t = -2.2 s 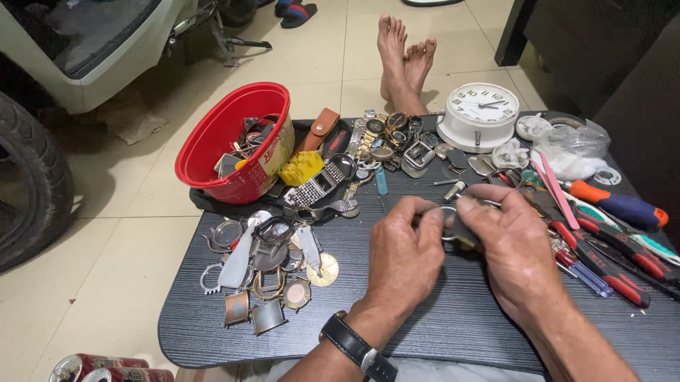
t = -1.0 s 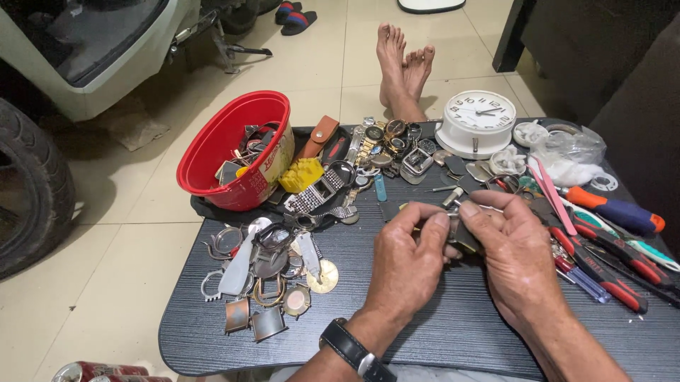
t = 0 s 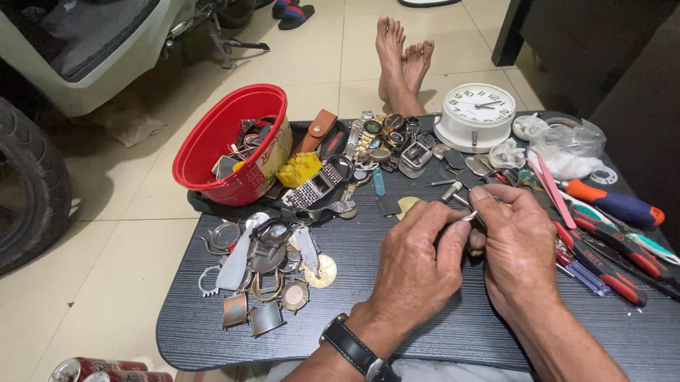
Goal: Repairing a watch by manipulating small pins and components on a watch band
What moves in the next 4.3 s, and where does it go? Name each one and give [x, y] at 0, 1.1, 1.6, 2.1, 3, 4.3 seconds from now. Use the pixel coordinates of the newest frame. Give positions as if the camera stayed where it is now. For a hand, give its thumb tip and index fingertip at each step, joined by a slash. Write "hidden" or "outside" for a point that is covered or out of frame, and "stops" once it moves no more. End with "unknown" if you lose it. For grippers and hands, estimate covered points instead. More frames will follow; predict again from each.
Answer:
silver watch case ring: [461, 220] [461, 219] [456, 221] [455, 222] [453, 224] [445, 215]
left hand: [460, 228]/[461, 228] [448, 223]/[449, 208] [443, 212]/[451, 213] [449, 216]/[452, 221] [445, 212]/[449, 218] [433, 206]/[439, 205]
right hand: [478, 196]/[482, 189] [480, 195]/[480, 182] [474, 206]/[468, 186] [471, 207]/[468, 189] [471, 200]/[468, 193] [468, 207]/[468, 185]

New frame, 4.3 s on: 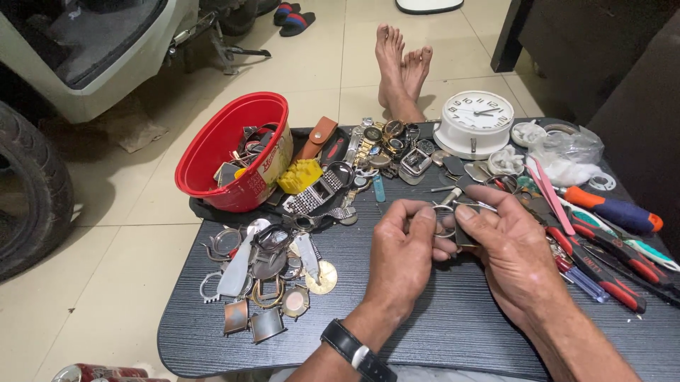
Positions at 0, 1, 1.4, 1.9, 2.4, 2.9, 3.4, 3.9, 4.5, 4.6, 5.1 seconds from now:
silver watch case ring: [443, 222] [458, 229] [454, 226] [456, 228] [453, 226] [455, 227] [448, 225] [455, 226] [461, 229] [464, 231] [452, 223]
left hand: [432, 213]/[437, 212] [455, 231]/[464, 230] [448, 229]/[451, 224] [451, 233]/[454, 229] [440, 222]/[446, 219] [444, 224]/[450, 219] [447, 224]/[452, 219] [445, 231]/[448, 228] [454, 229]/[458, 243] [458, 233]/[460, 243] [449, 227]/[449, 229]

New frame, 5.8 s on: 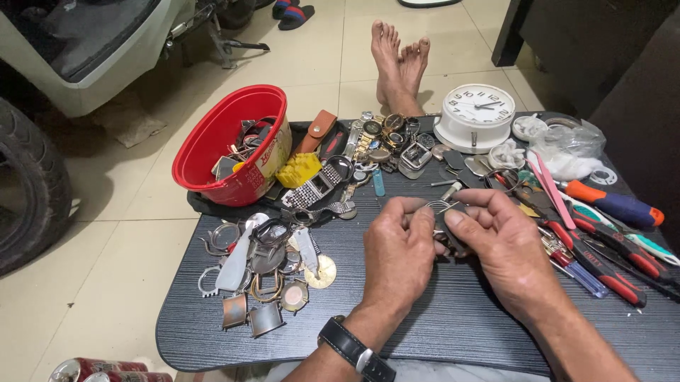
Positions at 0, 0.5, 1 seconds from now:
right hand: [454, 222]/[454, 198] [451, 217]/[457, 194] [459, 208]/[462, 193]

